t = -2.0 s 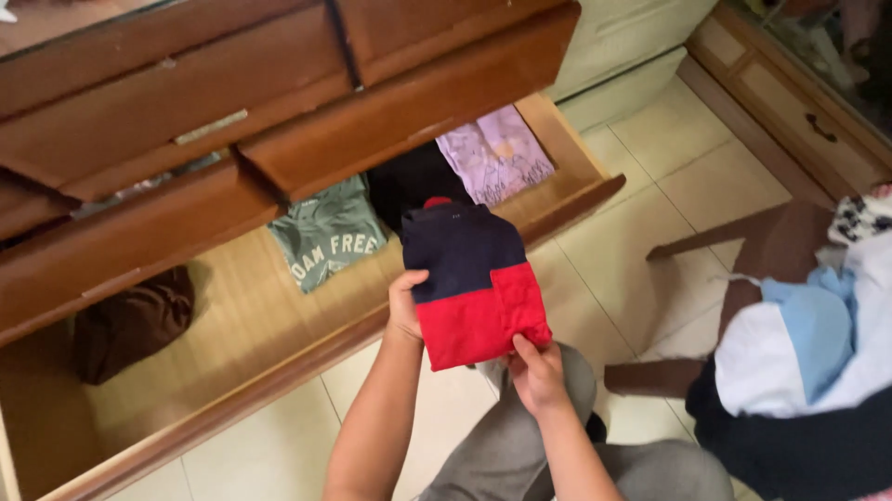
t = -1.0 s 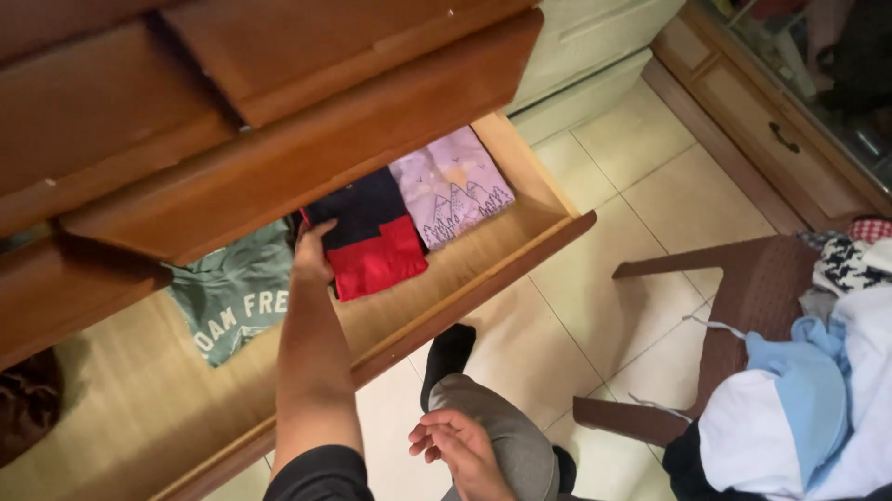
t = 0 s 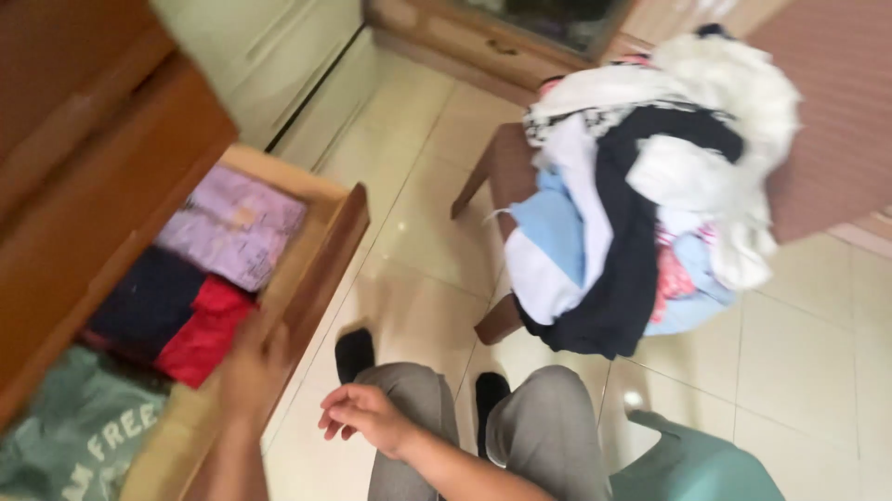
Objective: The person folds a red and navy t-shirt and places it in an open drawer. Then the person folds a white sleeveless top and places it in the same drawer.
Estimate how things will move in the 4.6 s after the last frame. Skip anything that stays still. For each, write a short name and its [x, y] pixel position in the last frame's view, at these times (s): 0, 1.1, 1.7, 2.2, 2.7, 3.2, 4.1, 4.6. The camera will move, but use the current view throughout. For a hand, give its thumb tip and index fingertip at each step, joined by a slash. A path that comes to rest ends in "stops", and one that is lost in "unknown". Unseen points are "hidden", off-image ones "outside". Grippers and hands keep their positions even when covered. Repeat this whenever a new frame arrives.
white sleeveless top: [704, 195] [704, 195] [704, 195] [704, 195] [704, 195] [699, 190] outside [769, 475]
black, white and blue jacket: [592, 250] [617, 271] [674, 284] [658, 299] [719, 347] outside stops
left hand: [278, 331]/[267, 313] outside/[544, 475] outside outside outside/[531, 499] outside/[512, 477] [630, 468]/[627, 430] [709, 483]/[688, 394]
right hand: [332, 411]/[326, 408] [694, 262]/[701, 273] [769, 249]/[779, 273] [636, 314]/[652, 296] [615, 309]/[627, 309] [717, 257]/[760, 234] outside outside

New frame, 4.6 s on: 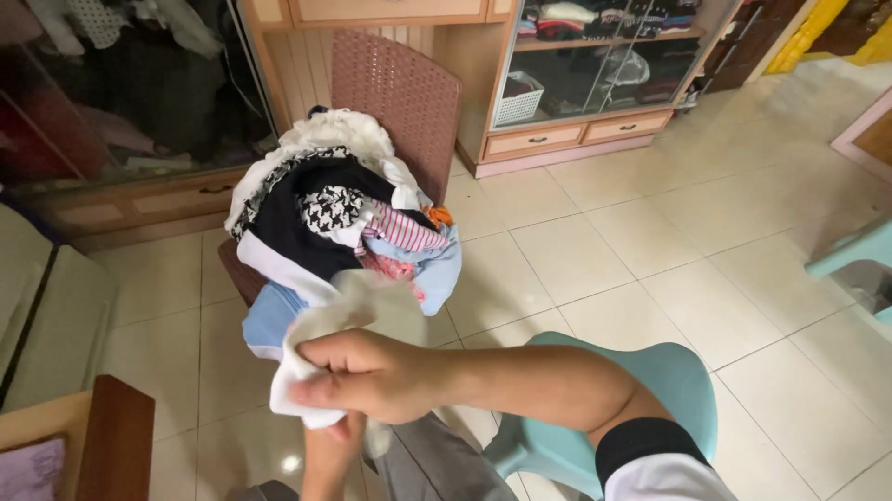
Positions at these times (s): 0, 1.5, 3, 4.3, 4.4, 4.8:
white sleeveless top: [348, 341] [438, 300] [373, 317] [450, 392] [441, 403] [470, 391]
left hand: [371, 371]/[331, 331] [320, 318]/[296, 337] [281, 368]/[300, 335] [376, 363]/[404, 343] [379, 357]/[407, 328] [407, 376]/[426, 347]
right hand: [300, 391]/[299, 403] [451, 326]/[490, 247] [436, 202]/[431, 196] [398, 383]/[360, 326] [412, 378]/[370, 321] [478, 350]/[472, 327]

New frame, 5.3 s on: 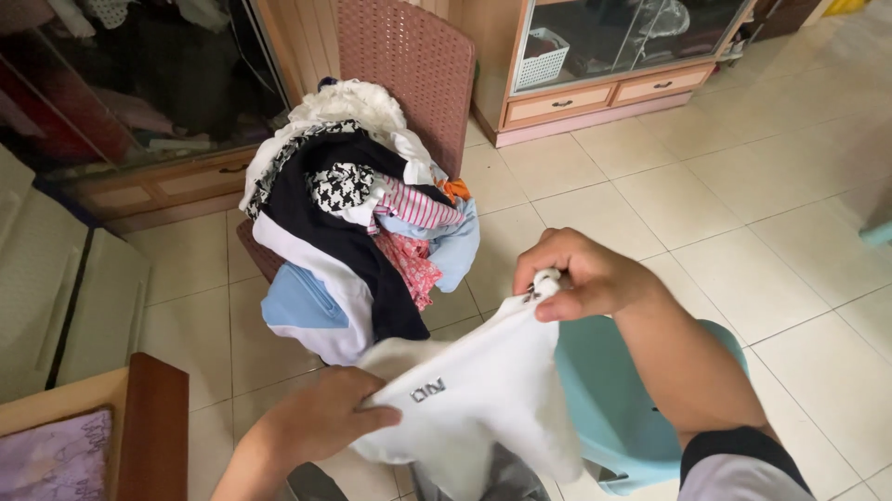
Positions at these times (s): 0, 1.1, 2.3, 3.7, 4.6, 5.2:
white sleeveless top: [474, 397] [366, 363] [266, 373] [208, 428] [146, 413] [239, 474]
left hand: [394, 413]/[372, 419] [228, 294]/[232, 264] [116, 441]/[64, 410] [99, 484]/[7, 415] outside outside
right hand: [540, 315]/[529, 306] [488, 382]/[504, 379] [356, 244]/[364, 201] [321, 388]/[287, 357] [243, 251]/[243, 252] [368, 275]/[360, 264]

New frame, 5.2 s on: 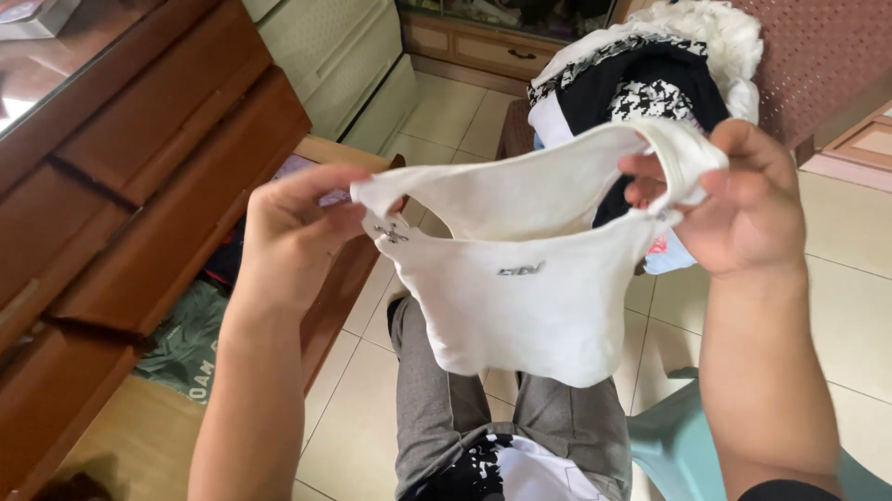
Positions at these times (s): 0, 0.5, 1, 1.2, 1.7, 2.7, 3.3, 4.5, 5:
white sleeveless top: [516, 264] [667, 356] [497, 376] [491, 372] [501, 369] [505, 365] [501, 386] [495, 372] [499, 371]
left hand: [370, 216]/[374, 181] [474, 431]/[480, 431] [396, 427]/[388, 444] [384, 423]/[371, 441] [407, 414]/[416, 402] [491, 445]/[475, 419] [482, 485]/[492, 470] [467, 447]/[464, 433] [396, 435]/[389, 426]
right hand: [707, 186]/[712, 170] [781, 244]/[815, 205] [499, 340]/[497, 317] [559, 408]/[575, 382] [596, 432]/[602, 432] [626, 423]/[627, 422] [604, 494]/[589, 473] [601, 477]/[584, 463] [617, 469]/[612, 461]

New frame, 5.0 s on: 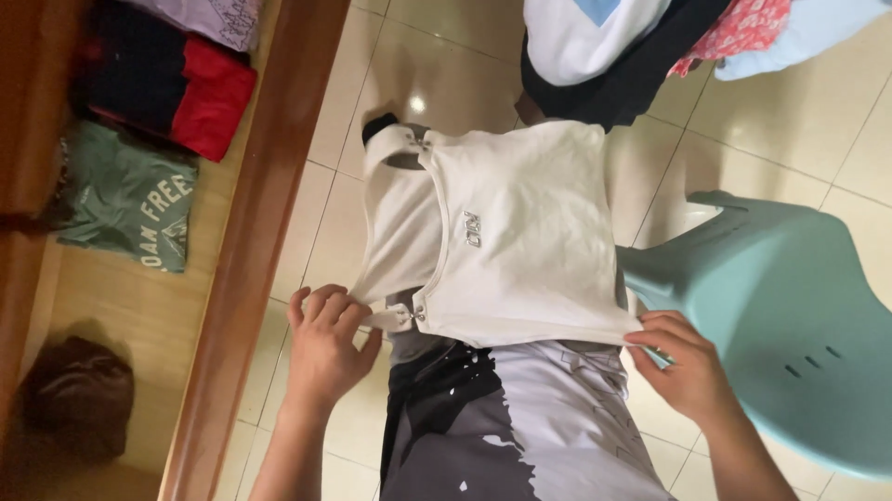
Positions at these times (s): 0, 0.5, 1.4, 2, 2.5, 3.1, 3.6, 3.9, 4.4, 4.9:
white sleeveless top: [499, 234] [498, 244] [493, 235] [495, 232] [496, 238] [494, 245] [491, 214] [490, 226] stops
left hand: [376, 326]/[365, 321] [378, 315]/[372, 315] [331, 182]/[331, 155] [347, 260]/[358, 223] [379, 313]/[386, 297] [364, 324]/[379, 317] [358, 262]/[372, 270] [370, 291]/[371, 291] [487, 336]/[513, 301] [483, 342]/[500, 290]
right hand: [630, 347]/[626, 341] [616, 357]/[603, 343] [611, 116]/[617, 117] [607, 234]/[631, 198] [617, 324]/[600, 313] [630, 330]/[620, 328] [625, 247]/[615, 241] [621, 279]/[612, 270] [538, 344]/[509, 314] [537, 317]/[514, 298]

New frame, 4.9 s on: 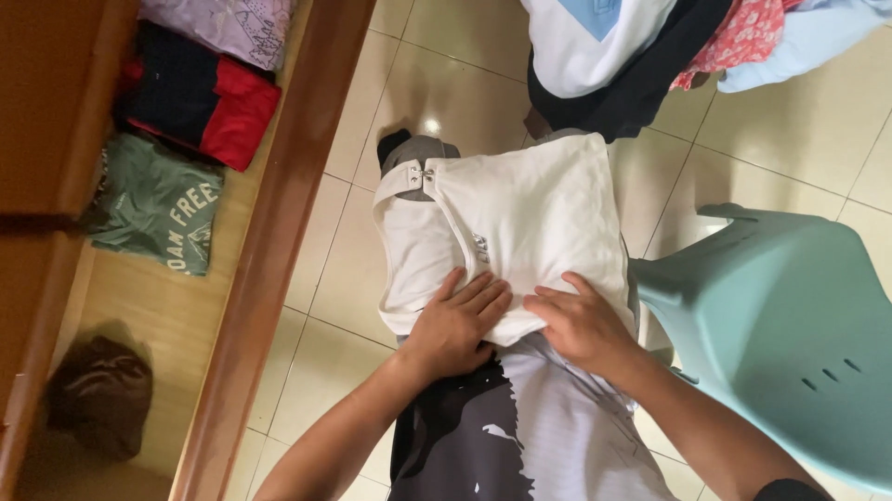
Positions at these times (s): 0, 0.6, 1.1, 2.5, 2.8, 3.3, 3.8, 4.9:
white sleeveless top: [505, 237] [494, 215] [502, 218] [502, 222] [503, 218] [500, 221] [498, 224] [491, 230]
left hand: [491, 345]/[508, 294] [427, 285]/[426, 265] [381, 265]/[385, 261] [408, 266]/[393, 253] [518, 258]/[491, 224] [494, 255]/[477, 232] [400, 200]/[379, 172] [368, 206]/[368, 199]
right hand: [545, 322]/[522, 303] [521, 239]/[529, 238] [620, 242]/[615, 229] [617, 218]/[629, 204] [591, 215]/[594, 205] [605, 207]/[615, 200] [508, 216]/[502, 201] [501, 189]/[496, 175]

